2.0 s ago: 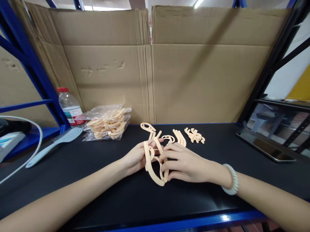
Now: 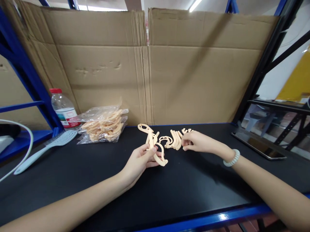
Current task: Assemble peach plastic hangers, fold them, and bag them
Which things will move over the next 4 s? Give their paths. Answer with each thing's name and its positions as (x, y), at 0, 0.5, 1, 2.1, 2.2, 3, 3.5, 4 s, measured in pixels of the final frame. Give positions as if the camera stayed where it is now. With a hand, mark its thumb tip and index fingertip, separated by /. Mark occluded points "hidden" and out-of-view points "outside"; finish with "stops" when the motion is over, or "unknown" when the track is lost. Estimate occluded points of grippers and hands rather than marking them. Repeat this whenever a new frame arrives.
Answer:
peach plastic folding hanger: (155, 152) (156, 152) (158, 155) (153, 163) (152, 165) (149, 171) (146, 163) (151, 158)
short peach hanger end piece: hidden hidden hidden (184, 164) (185, 167) (172, 157) (193, 128) (189, 133)
left hand: (159, 147)/(160, 149) (159, 147)/(159, 150) (161, 150)/(164, 148) (156, 154)/(161, 146) (156, 156)/(160, 150) (157, 156)/(155, 162) (156, 142)/(153, 149) (153, 140)/(149, 146)
right hand: (185, 147)/(186, 148) (173, 148)/(172, 145) (169, 158)/(163, 159) (167, 147)/(167, 152) (167, 152)/(166, 158) (168, 156)/(172, 167) (191, 127)/(188, 129) (193, 132)/(183, 133)

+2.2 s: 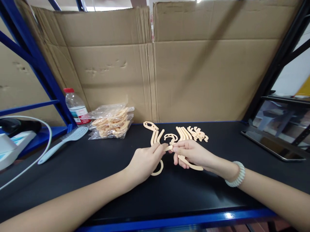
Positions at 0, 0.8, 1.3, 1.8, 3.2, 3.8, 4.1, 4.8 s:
peach plastic folding hanger: (157, 161) (154, 166) (152, 159) (157, 154) (156, 155) (152, 143) (152, 144) (150, 140)
short peach hanger end piece: (190, 164) (177, 154) (199, 126) (195, 131) hidden hidden hidden hidden
peach hanger hook: hidden hidden hidden hidden (174, 162) (184, 137) (176, 132) (168, 134)
left hand: (161, 152)/(165, 147) (162, 153)/(160, 158) (161, 139)/(158, 145) (158, 136)/(154, 143) (167, 162)/(166, 166) (152, 145)/(153, 147) (153, 153)/(157, 147) (158, 153)/(163, 150)
right hand: (172, 148)/(171, 155) (173, 152)/(177, 163) (197, 124)/(194, 126) (198, 130)/(188, 130) (170, 167)/(171, 167) (177, 139)/(175, 140) (178, 140)/(174, 140) (174, 138)/(167, 137)

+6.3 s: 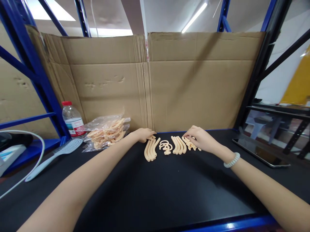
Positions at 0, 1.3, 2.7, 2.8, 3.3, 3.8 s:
peach plastic folding hanger: (151, 137) (164, 169) (159, 179) (158, 179) (158, 191) (156, 184)
short peach hanger end piece: hidden hidden (186, 159) (185, 159) (184, 166) (200, 161)
left hand: (146, 140)/(157, 135) (166, 163)/(168, 163) (166, 164)/(169, 162) (165, 162)/(169, 164) (165, 167)/(163, 179) (168, 164)/(166, 176)
right hand: (188, 136)/(183, 139) (168, 161)/(166, 159) (171, 161)/(176, 159) (170, 162)/(173, 159) (172, 163)/(169, 170) (182, 153)/(176, 159)

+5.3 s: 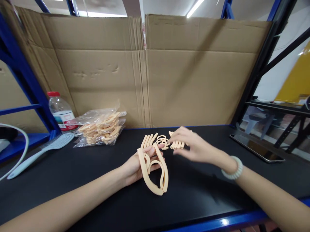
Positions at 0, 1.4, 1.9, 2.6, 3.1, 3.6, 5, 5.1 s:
peach plastic folding hanger: (154, 170) (148, 158) (150, 151) (152, 152) (151, 153) (152, 152) (153, 156) (153, 157)
left hand: (157, 149)/(163, 145) (130, 134)/(158, 143) (150, 142)/(153, 141) (155, 147)/(156, 153) (152, 145)/(155, 153) (152, 145)/(154, 151) (155, 149)/(156, 157) (155, 149)/(156, 156)
right hand: (174, 149)/(169, 144) (162, 167)/(167, 162) (169, 152)/(171, 153) (167, 158)/(160, 157) (165, 159)/(168, 157) (168, 155)/(171, 160) (187, 144)/(183, 145) (186, 144)/(183, 146)

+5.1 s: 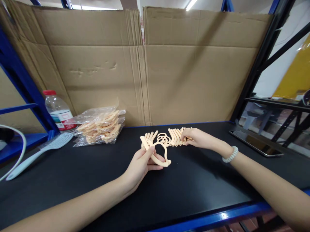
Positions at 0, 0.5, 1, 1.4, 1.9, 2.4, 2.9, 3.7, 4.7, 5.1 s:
peach plastic folding hanger: (155, 154) (155, 154) (157, 157) (157, 157) (153, 157) (152, 164) (149, 173) (148, 163) (157, 155) (151, 159)
short peach hanger end piece: hidden hidden hidden hidden (177, 147) (182, 166) (172, 157) (194, 132) hidden hidden
left hand: (156, 147)/(158, 153) (157, 146)/(158, 152) (161, 146)/(161, 155) (161, 150)/(161, 151) (157, 147)/(158, 150) (155, 158)/(158, 156) (157, 158)/(155, 162) (150, 138)/(148, 145) (164, 164)/(162, 164) (165, 166)/(160, 168)
right hand: (187, 141)/(183, 143) (176, 147)/(170, 145) (169, 161)/(161, 161) (167, 154)/(159, 144) (171, 141)/(169, 139) (165, 155)/(168, 163) (166, 160)/(172, 171) (198, 130)/(189, 131) (165, 165)/(169, 165) (164, 168)/(169, 167)

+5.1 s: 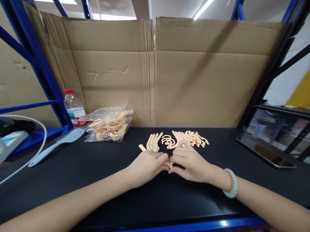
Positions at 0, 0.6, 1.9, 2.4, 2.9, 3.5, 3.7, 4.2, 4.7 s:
peach plastic folding hanger: (156, 159) (144, 140) (149, 137) stops
smartphone: (265, 153) (265, 153) (265, 153) (262, 150) (256, 140) (256, 140) (256, 140) (255, 141) hidden
peach hanger hook: (173, 164) (185, 139) (167, 137) stops
left hand: (170, 166)/(164, 167) (158, 149)/(156, 152) (157, 148)/(157, 143) (156, 146)/(156, 140) stops
right hand: (169, 168)/(174, 168) (178, 140)/(177, 142) (213, 124)/(211, 122) (253, 148)/(262, 146) (248, 142)/(256, 136) (248, 143)/(256, 136) (248, 143)/(256, 136) (246, 141)/(256, 145) unknown

